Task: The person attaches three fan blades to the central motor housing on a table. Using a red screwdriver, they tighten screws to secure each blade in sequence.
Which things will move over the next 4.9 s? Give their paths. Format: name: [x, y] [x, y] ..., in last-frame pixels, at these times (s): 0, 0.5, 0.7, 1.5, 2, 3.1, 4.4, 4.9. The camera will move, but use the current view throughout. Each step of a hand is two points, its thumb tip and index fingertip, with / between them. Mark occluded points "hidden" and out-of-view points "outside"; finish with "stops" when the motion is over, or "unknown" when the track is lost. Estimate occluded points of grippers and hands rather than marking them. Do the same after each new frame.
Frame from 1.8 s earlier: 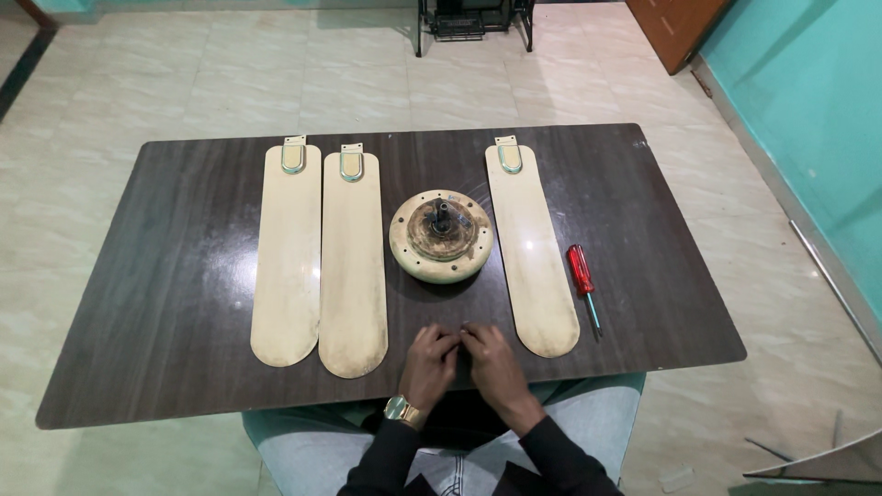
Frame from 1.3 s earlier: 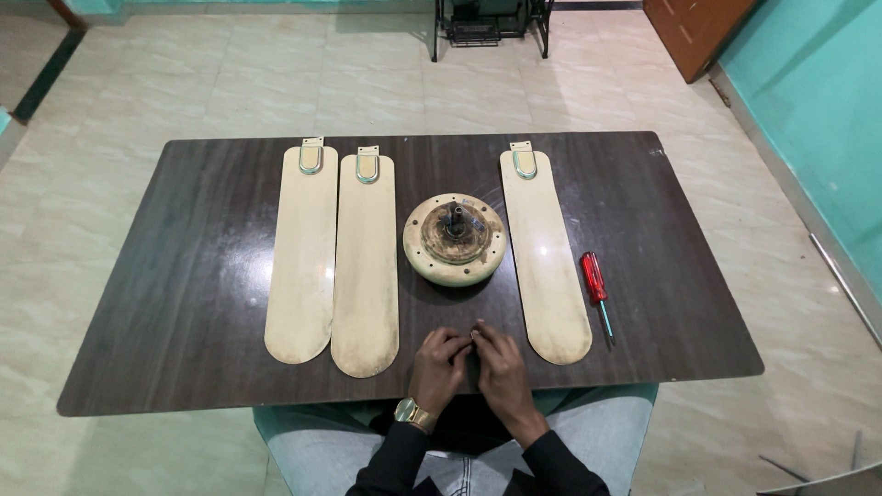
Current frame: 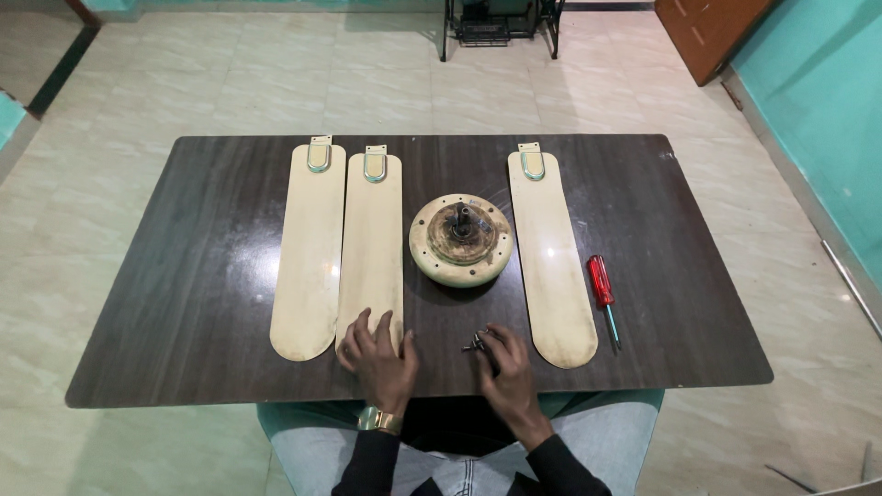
cream fan blade: [372, 262] [372, 262] [372, 262] [372, 262] [381, 270] [326, 297] [273, 375] [265, 358]
left hand: [410, 334]/[390, 314] [409, 335]/[386, 317] [406, 338]/[385, 321] [407, 330]/[347, 295] [375, 316]/[360, 307] [343, 323]/[336, 301] [367, 330]/[362, 312] [363, 317]/[358, 298]
right hand: [479, 352]/[482, 334] [394, 419]/[386, 399] [385, 412]/[380, 393] [449, 356]/[457, 344] [451, 377]/[453, 364] [411, 277]/[403, 258] [443, 290]/[455, 290] [445, 277]/[466, 234]

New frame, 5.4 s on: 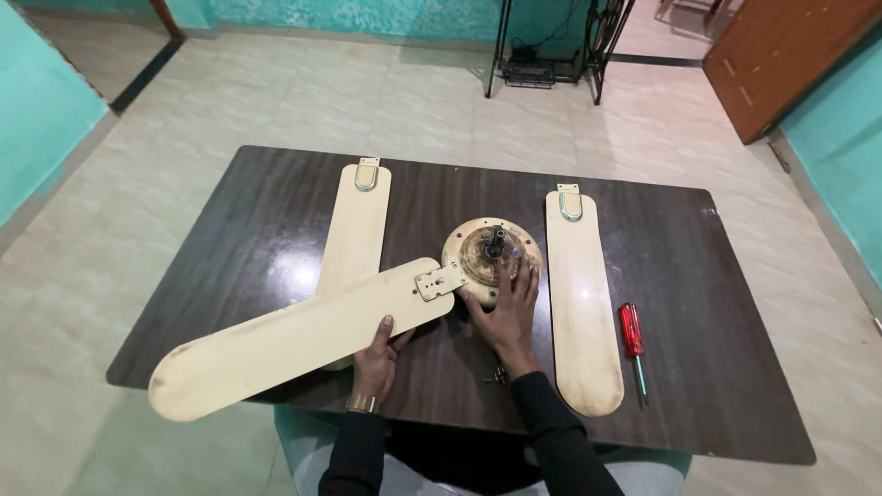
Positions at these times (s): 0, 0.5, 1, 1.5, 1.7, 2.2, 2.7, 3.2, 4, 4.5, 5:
cream fan blade: [306, 338] [306, 336] [301, 368] [303, 391] [311, 401] [309, 399] [308, 399] [304, 399] [306, 401] [303, 395] [307, 393]
left hand: [388, 319]/[388, 305] [385, 318]/[386, 305] [392, 332]/[390, 316] [395, 347]/[393, 332] stops
right hand: [465, 295]/[500, 259] [464, 296]/[504, 254] [481, 264]/[504, 241] [477, 267]/[498, 244] [476, 268]/[497, 243] [477, 268]/[497, 245] [479, 269]/[497, 247] [478, 270]/[497, 244] [478, 270]/[497, 247] [491, 278]/[499, 252] [526, 320]/[529, 305]

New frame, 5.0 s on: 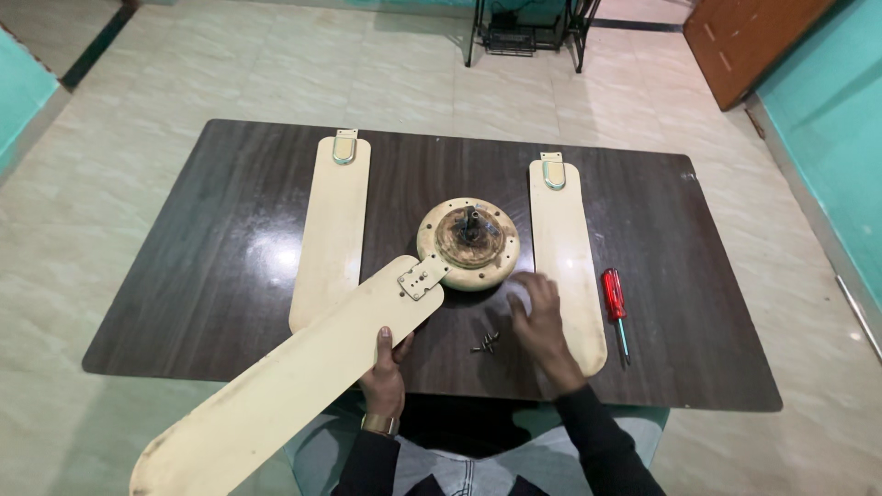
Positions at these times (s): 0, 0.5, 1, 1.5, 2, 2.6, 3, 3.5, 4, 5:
small dark screw: [496, 335] [495, 333] [445, 268] stops
right hand: [509, 293]/[512, 278] [507, 328]/[503, 321] [451, 269]/[448, 261] [444, 273]/[444, 265] [438, 277]/[443, 270] [434, 269]/[444, 262] [440, 272]/[447, 264] [436, 270]/[446, 265] [435, 269]/[449, 260] [438, 270]/[446, 257]

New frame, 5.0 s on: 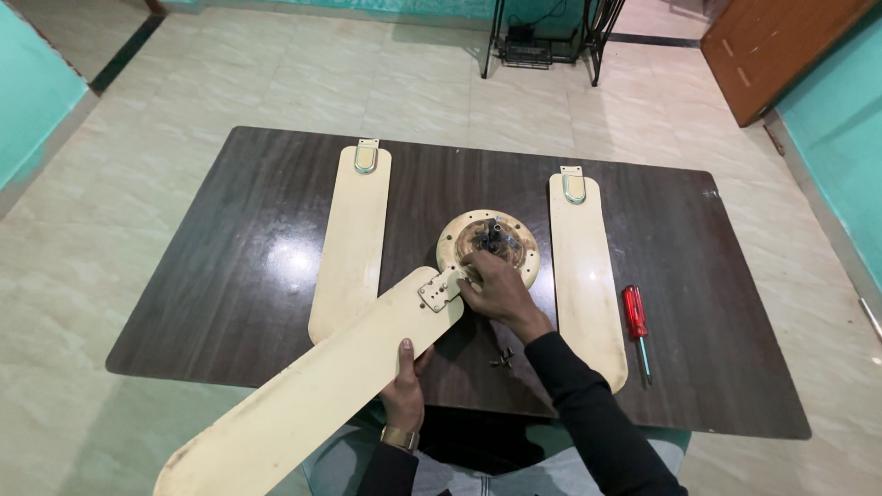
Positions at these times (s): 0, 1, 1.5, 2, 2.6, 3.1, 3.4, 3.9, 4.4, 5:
small dark screw: hidden hidden hidden hidden [509, 354] [467, 272] [452, 267] stops
right hand: [460, 281]/[468, 268] [459, 281]/[470, 271] [460, 281]/[474, 277] [462, 283]/[471, 277] [525, 358]/[514, 351] [475, 278]/[466, 269] [455, 272]/[450, 261] [455, 274]/[448, 268] [449, 268]/[448, 260] [453, 272]/[450, 267]

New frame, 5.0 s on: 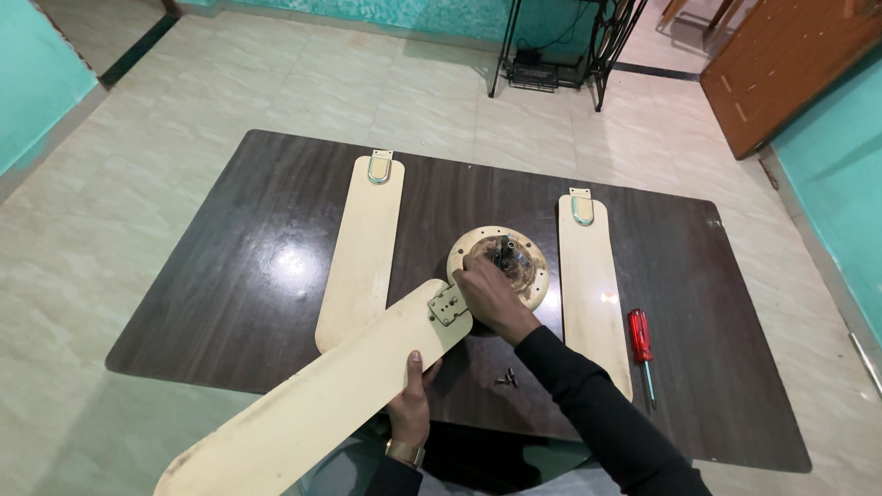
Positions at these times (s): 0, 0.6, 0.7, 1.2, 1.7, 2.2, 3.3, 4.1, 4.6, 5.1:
red screwdriver: [642, 354] [642, 354] [642, 354] [642, 354] [642, 354] [642, 354] [642, 354] [642, 354] [648, 339] [524, 259]
right hand: [465, 283]/[462, 279] [461, 285]/[469, 274] [463, 285]/[470, 279] [449, 280]/[469, 272] [460, 282]/[468, 275] [459, 281]/[467, 269] [462, 287]/[466, 271] [541, 303]/[545, 302] [641, 339]/[663, 314] [517, 265]/[558, 221]

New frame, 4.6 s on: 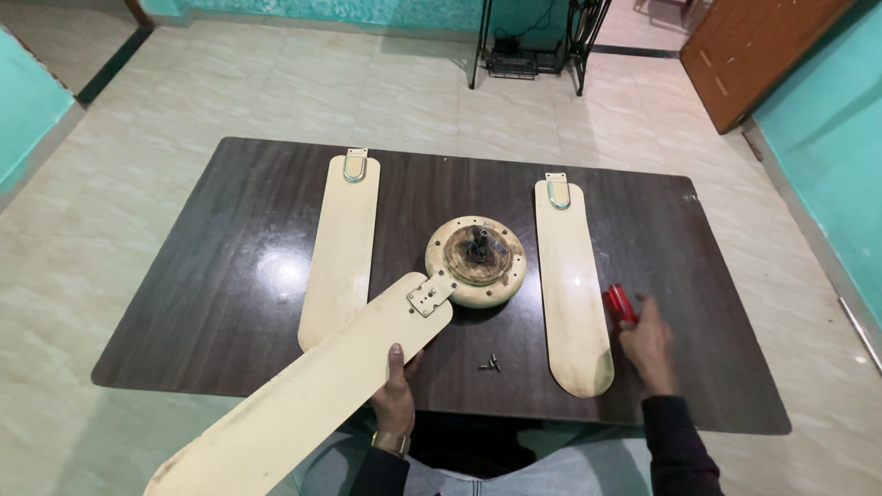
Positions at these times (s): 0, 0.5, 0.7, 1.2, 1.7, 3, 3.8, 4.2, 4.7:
red screwdriver: [626, 317] [488, 246] [470, 251] [465, 256] [456, 258] [455, 257] [446, 248] stops
right hand: [620, 318]/[640, 291] [488, 252]/[524, 206] [474, 259]/[495, 215] [473, 262]/[490, 220] [456, 263]/[469, 227] [457, 259]/[468, 229] [457, 246]/[468, 218] [442, 245]/[458, 225] [435, 244]/[455, 214]

